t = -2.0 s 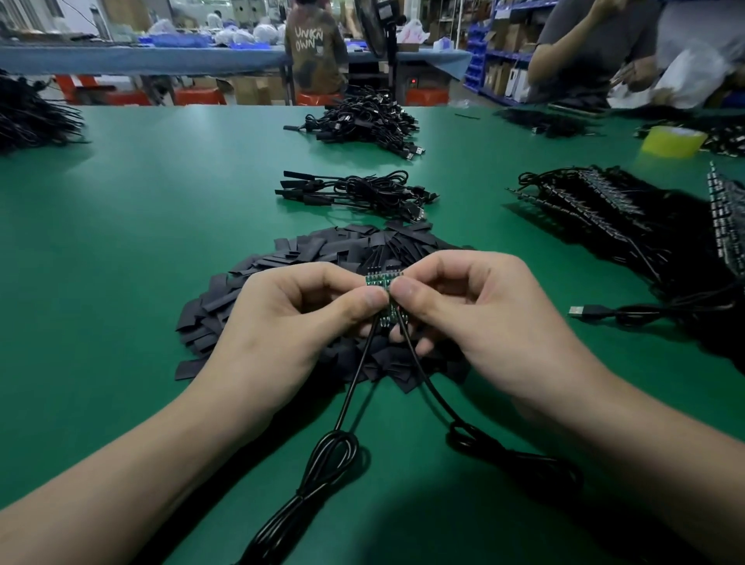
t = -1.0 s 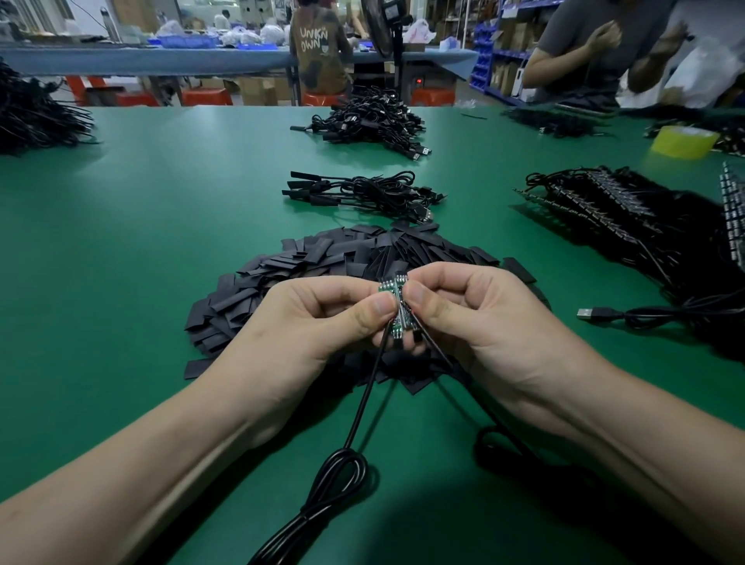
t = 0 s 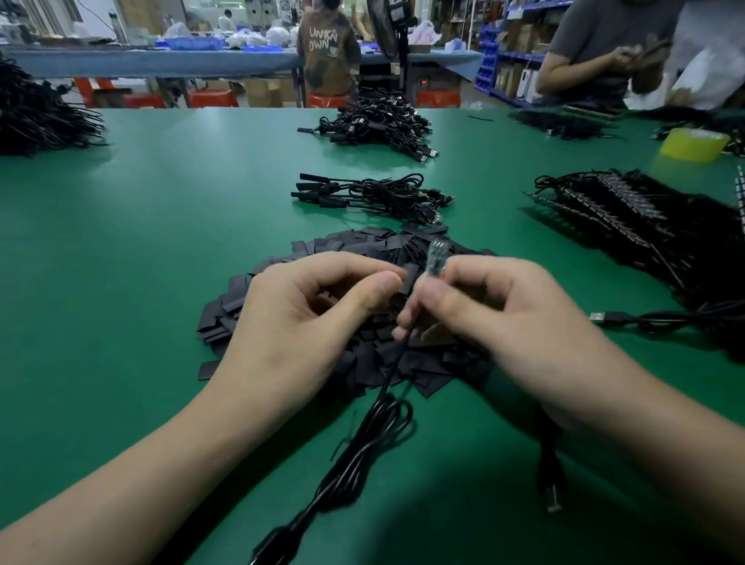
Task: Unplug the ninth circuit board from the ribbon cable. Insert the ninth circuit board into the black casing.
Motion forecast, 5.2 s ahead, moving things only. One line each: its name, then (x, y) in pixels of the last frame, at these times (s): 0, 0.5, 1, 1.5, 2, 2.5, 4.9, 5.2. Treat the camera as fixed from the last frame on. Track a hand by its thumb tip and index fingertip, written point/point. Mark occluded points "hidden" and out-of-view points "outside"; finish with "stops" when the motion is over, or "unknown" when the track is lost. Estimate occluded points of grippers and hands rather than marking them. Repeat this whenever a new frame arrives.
small green circuit board with black USB cable: (435, 261) (586, 134) (440, 278) (437, 265) (427, 302) (425, 333) (426, 309) (421, 304)
small green circuit board with black USB cable: (554, 277) (529, 286) stops
flat black sleeve casing: hidden (398, 344) (413, 309) (385, 300) (392, 305) (404, 332) (398, 310) (394, 303)
left hand: (397, 286)/(403, 281) (407, 357)/(405, 333) (400, 322)/(407, 299) (400, 320)/(397, 290) (399, 319)/(391, 300) (406, 332)/(404, 311) (419, 312)/(413, 297) (409, 309)/(402, 287)
right hand: (415, 285)/(412, 318) (602, 121)/(582, 176) (418, 307)/(426, 323) (461, 256)/(439, 304) (437, 301)/(469, 347) (426, 325)/(458, 359) (425, 320)/(428, 314) (431, 319)/(435, 313)

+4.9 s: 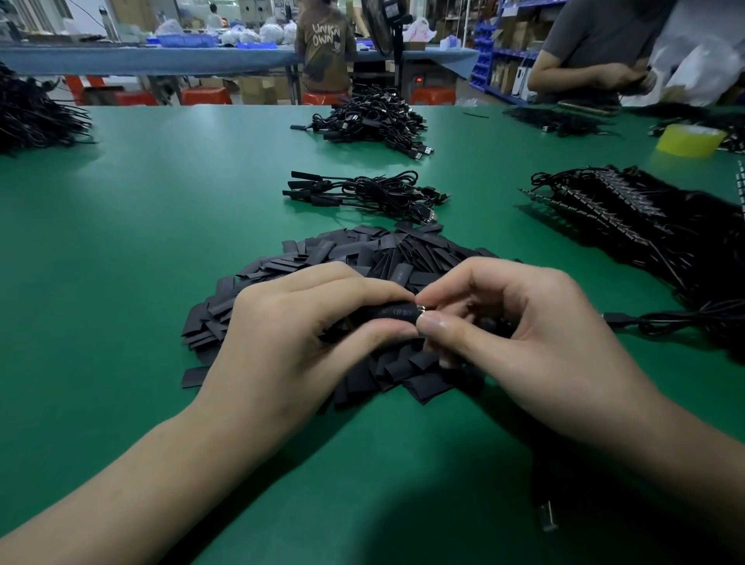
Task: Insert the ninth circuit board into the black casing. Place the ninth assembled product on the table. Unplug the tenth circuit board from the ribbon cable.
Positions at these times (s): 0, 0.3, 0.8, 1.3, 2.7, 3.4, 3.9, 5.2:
small green circuit board with black USB cable: (419, 312) (414, 306) (415, 315) (410, 298) (401, 128) hidden hidden hidden
small green circuit board with black USB cable: (525, 285) (525, 285) (525, 285) (525, 285) (525, 285) (525, 285) (538, 280) (436, 289)
flat black sleeve casing: (390, 313) (386, 306) (392, 316) (386, 294) (392, 129) hidden hidden hidden
flat black sleeve casing: hidden hidden hidden hidden hidden hidden (404, 309) (392, 318)
left hand: (411, 315)/(405, 300) (401, 312)/(394, 289) (407, 321)/(403, 299) (406, 304)/(386, 260) (406, 289)/(388, 254) (438, 358)/(435, 339) (381, 313)/(396, 318) (412, 335)/(400, 304)
right hand: (418, 323)/(421, 317) (424, 322)/(428, 315) (420, 325)/(421, 322) (421, 312)/(423, 310) (416, 126)/(417, 128) (469, 241)/(512, 248) (536, 272)/(563, 292) (430, 274)/(416, 335)

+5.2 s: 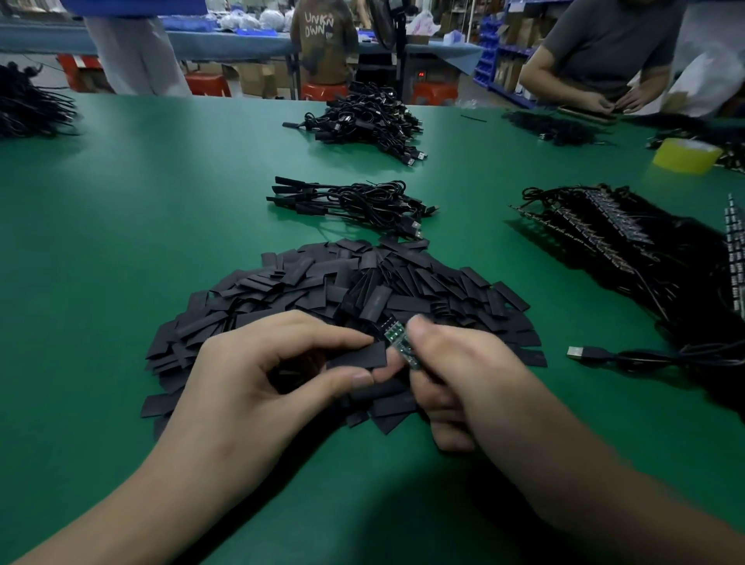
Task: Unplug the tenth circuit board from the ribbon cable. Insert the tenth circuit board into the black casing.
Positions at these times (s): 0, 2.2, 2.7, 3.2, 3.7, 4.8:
small green circuit board with black USB cable: (399, 340) (393, 396) (391, 389) (383, 380) (381, 378) (379, 386)
flat black sleeve casing: (359, 358) hidden (367, 384) (361, 369) (360, 368) (364, 375)
right hand: (401, 312)/(383, 378) (394, 378)/(397, 416) (394, 377)/(403, 400) (398, 364)/(411, 352) (400, 367)/(400, 369) (391, 375)/(399, 374)

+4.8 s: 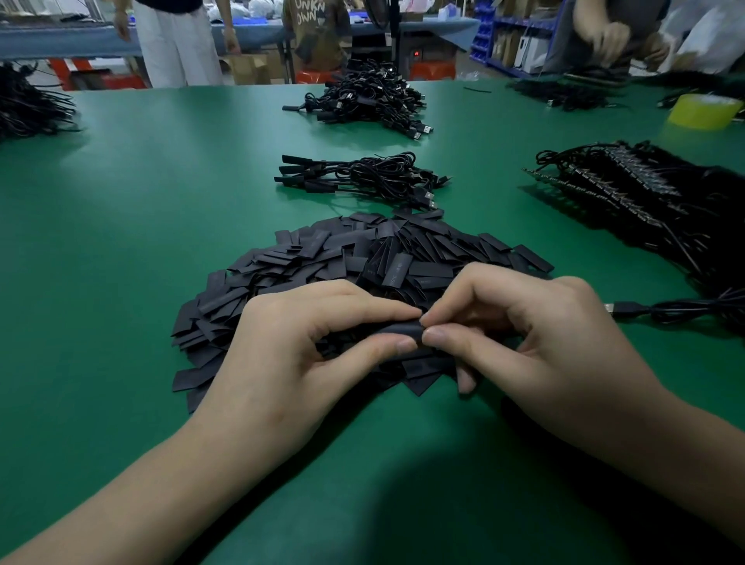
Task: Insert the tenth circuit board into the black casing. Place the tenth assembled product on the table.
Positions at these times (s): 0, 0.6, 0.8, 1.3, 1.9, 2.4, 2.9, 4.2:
small green circuit board with black USB cable: (419, 333) (422, 302) (422, 302) (420, 303) (447, 223) (340, 130) hidden hidden
flat black sleeve casing: (396, 333) (389, 294) (393, 293) (398, 294) (436, 217) (334, 131) hidden hidden
strip of circuit boards with black cables: (608, 191) (608, 191) (608, 191) (608, 191) (608, 191) (608, 191) (608, 191) (629, 179)
left hand: (409, 339)/(417, 310) (387, 309)/(374, 268) (389, 308)/(378, 260) (389, 314)/(382, 265) (390, 312)/(378, 215) (408, 319)/(411, 236) (415, 324)/(425, 261) (597, 172)/(579, 205)
right hand: (423, 332)/(432, 329) (433, 318)/(444, 316) (432, 319)/(441, 318) (428, 313)/(440, 315) (469, 249)/(475, 247) (349, 124)/(354, 120) (358, 166)/(347, 164) (603, 217)/(613, 193)

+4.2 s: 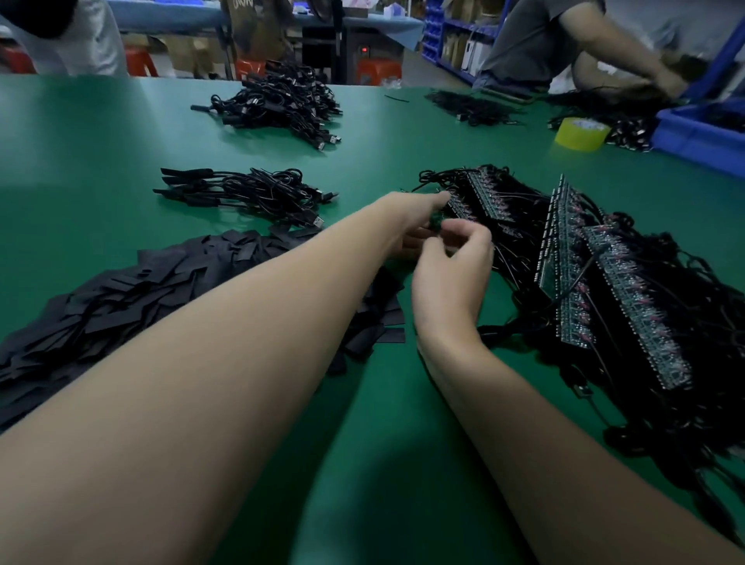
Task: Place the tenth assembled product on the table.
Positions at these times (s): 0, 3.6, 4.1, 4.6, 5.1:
strip of circuit boards with black cables: (459, 210) hidden hidden hidden (208, 347)
strip of circuit boards with black cables: (489, 195) hidden hidden (286, 239) (286, 239)

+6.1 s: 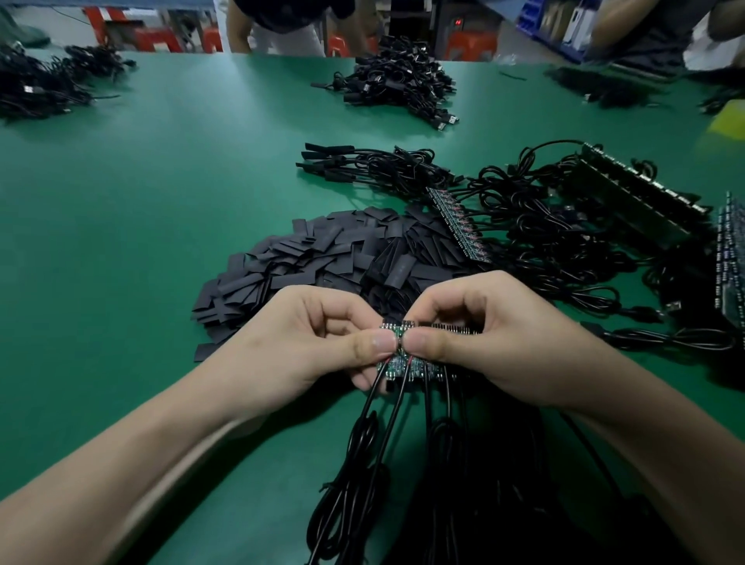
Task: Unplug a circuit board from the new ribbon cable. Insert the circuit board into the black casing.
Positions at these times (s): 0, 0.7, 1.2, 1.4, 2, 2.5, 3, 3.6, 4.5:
strip of circuit boards with black cables: (431, 352) (456, 356) (451, 363) stops
small green circuit board with black USB cable: (390, 347) (379, 329) (390, 247) (523, 111) (418, 263) (422, 265) (412, 307) (412, 296) (408, 336)
flat black sleeve casing: hidden hidden hidden (311, 269) (387, 303) (374, 307) (374, 306) (370, 301) (388, 336)
left hand: (404, 349)/(398, 357) (395, 347)/(385, 335) (345, 262)/(347, 253) (316, 281)/(310, 267) (372, 302)/(384, 292) (384, 321)/(382, 292) (381, 315)/(380, 290) (383, 314)/(375, 287) (388, 339)/(392, 310)
right hand: (398, 340)/(401, 348) (408, 349)/(420, 360) (387, 284)/(369, 320) (510, 167)/(471, 204) (405, 286)/(418, 316) (440, 262)/(433, 309) (427, 299)/(434, 346) (427, 290)/(444, 341) (404, 323)/(419, 371)

